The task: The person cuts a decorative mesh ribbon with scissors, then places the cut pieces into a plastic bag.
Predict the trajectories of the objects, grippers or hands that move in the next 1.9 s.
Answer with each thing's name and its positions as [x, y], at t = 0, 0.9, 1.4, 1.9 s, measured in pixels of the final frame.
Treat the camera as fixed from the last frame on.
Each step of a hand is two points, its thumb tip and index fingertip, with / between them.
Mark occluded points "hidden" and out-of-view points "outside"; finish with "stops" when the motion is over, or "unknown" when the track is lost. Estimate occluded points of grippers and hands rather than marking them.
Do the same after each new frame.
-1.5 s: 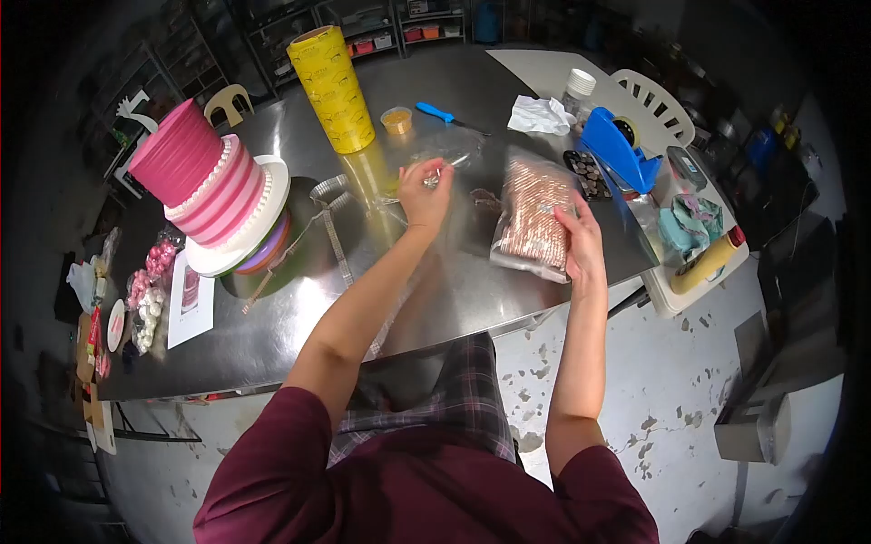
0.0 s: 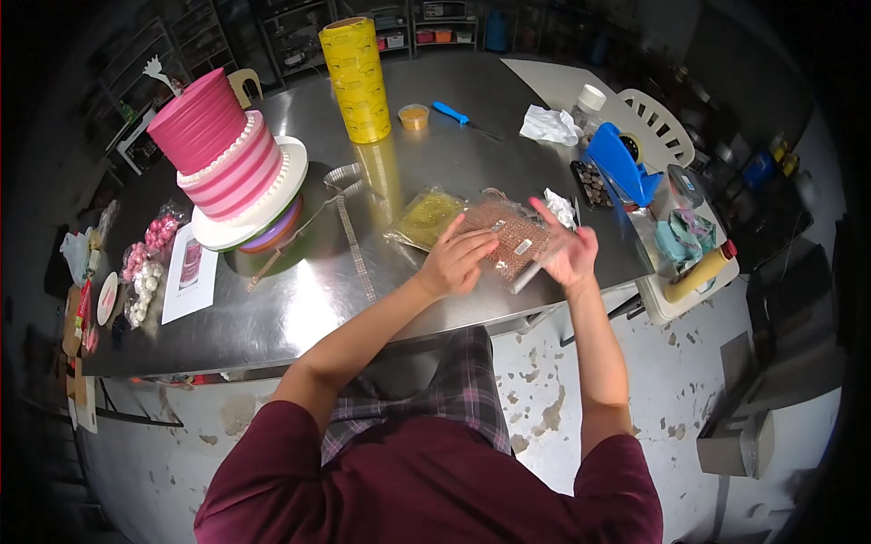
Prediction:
plastic bag of rose-gold mesh ribbon: [508, 238] [452, 231] [451, 236] [435, 204]
left hand: [471, 256]/[494, 245] [495, 278]/[516, 270] [473, 291]/[494, 273] [440, 242]/[447, 230]
right hand: [577, 230]/[531, 201] [484, 243]/[487, 230] [519, 260]/[536, 246] [474, 222]/[470, 210]

